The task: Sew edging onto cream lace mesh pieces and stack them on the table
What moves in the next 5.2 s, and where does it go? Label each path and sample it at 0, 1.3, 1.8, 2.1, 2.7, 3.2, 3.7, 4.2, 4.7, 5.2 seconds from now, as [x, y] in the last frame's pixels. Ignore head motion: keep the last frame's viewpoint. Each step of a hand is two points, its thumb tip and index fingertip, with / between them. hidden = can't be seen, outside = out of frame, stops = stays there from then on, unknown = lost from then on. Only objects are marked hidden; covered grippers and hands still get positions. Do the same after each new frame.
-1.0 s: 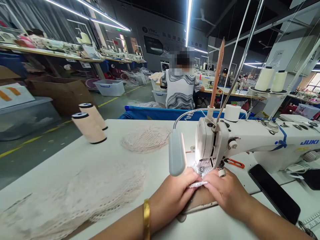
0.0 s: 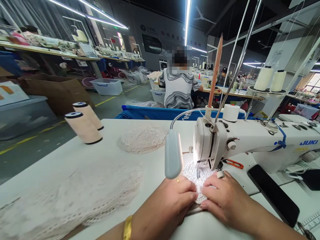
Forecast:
cream lace mesh piece: [198, 181] [195, 173] [193, 177] [191, 182] [192, 190] [198, 207] [199, 203] [201, 192] [197, 182] [195, 174]
left hand: [193, 196]/[197, 208] [194, 180]/[199, 188] [191, 193]/[184, 207] [185, 183]/[181, 194] [190, 188]/[181, 199] [193, 195]/[193, 204] [192, 192]/[192, 201] [193, 196]/[197, 205] [188, 202]/[197, 216] [189, 187]/[197, 195]
right hand: [199, 204]/[208, 202] [206, 187]/[201, 185] [207, 192]/[198, 193] [208, 194]/[197, 197] [207, 195]/[202, 200] [212, 199]/[207, 207] [213, 194]/[206, 200] [214, 191]/[203, 193] [210, 200]/[205, 207] [212, 188]/[202, 190]

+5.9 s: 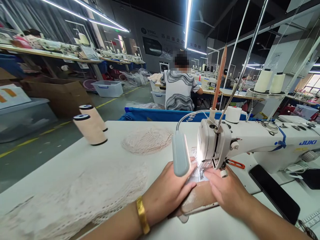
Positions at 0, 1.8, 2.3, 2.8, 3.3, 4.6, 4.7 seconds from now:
cream lace mesh piece: [194, 172] [201, 215] [202, 217] [223, 234] [216, 215] [211, 200] [211, 200]
right hand: [216, 185]/[203, 181] [206, 194]/[205, 201] [205, 196]/[201, 193] [219, 215]/[222, 222] [209, 184]/[210, 188] [212, 185]/[205, 188] [213, 184]/[205, 187]

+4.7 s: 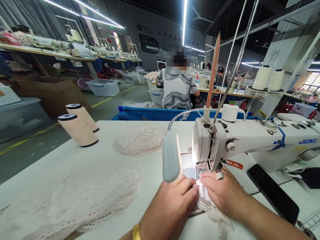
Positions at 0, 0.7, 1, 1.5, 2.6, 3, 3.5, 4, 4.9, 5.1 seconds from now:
cream lace mesh piece: [207, 202] [207, 200] [204, 190] [205, 181] [203, 186] [203, 182] [202, 180] [201, 178] [190, 179] [190, 183]
left hand: [194, 191]/[197, 197] [198, 191]/[197, 198] [196, 195]/[195, 197] [197, 186]/[197, 189] [194, 197]/[194, 210] [193, 192]/[194, 203] [189, 195]/[198, 205] [193, 185]/[198, 192] [183, 194]/[179, 203] [188, 206]/[191, 211]
right hand: [210, 185]/[202, 189] [209, 184]/[200, 187] [203, 205]/[198, 199] [207, 180]/[202, 186] [199, 211]/[210, 208] [199, 204]/[206, 202] [202, 199]/[207, 203] [202, 192]/[203, 192] [208, 191]/[201, 193] [205, 194]/[197, 197]

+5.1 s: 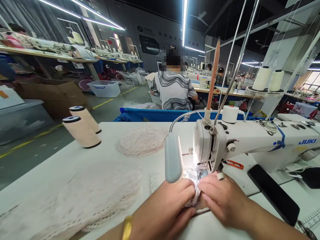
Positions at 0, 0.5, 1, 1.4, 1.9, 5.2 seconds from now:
cream lace mesh piece: [191, 183] [194, 185] [191, 183] [192, 177] [194, 171] hidden
left hand: [190, 206]/[192, 211] [195, 202]/[197, 214] [192, 205]/[202, 217] [189, 197]/[197, 207] [194, 183]/[199, 190] unknown
right hand: [207, 195]/[199, 197] [209, 197]/[206, 204] [210, 199]/[205, 205] [211, 192]/[205, 198] [209, 185]/[199, 182] [210, 188]/[201, 183]

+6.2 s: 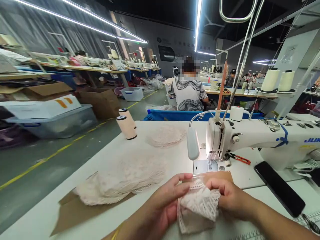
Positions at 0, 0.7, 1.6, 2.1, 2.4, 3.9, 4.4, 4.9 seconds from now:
cream lace mesh piece: [197, 207] [209, 205] [212, 203] [213, 200] [212, 197] [209, 172] stops
left hand: [198, 191]/[205, 185] [211, 181]/[203, 193] [207, 176]/[207, 181] [205, 179]/[208, 185] [206, 178]/[211, 180] [203, 177]/[204, 181] [211, 181]/[207, 194] [207, 181]/[213, 189]
right hand: [200, 202]/[201, 202] [209, 186]/[212, 185] [214, 177]/[213, 179] [215, 178]/[211, 184] [217, 176]/[211, 178] [217, 169]/[215, 175] [213, 181]/[218, 189] [211, 185]/[221, 191]

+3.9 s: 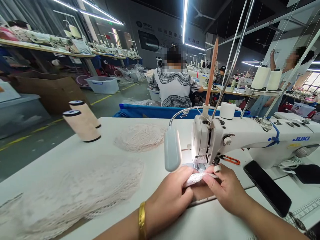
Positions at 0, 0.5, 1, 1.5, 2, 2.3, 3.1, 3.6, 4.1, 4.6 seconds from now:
cream lace mesh piece: [197, 178] [197, 182] [197, 179] [196, 180] [196, 176] [195, 175] [195, 171] [193, 169] [191, 170] [202, 194]
left hand: [188, 186]/[190, 191] [198, 190]/[193, 206] [193, 190]/[200, 199] [191, 184]/[196, 195] [192, 192]/[197, 202] [190, 193]/[196, 201] [187, 192]/[197, 198] [186, 183]/[190, 194] [188, 180]/[190, 175] [187, 186]/[186, 200]
right hand: [205, 176]/[203, 182] [200, 190]/[207, 198] [199, 194]/[209, 199] [197, 194]/[198, 184] [207, 191]/[200, 197] [209, 193]/[204, 199] [209, 191]/[205, 198] [212, 185]/[202, 188] [211, 179]/[199, 175] [214, 183]/[210, 189]

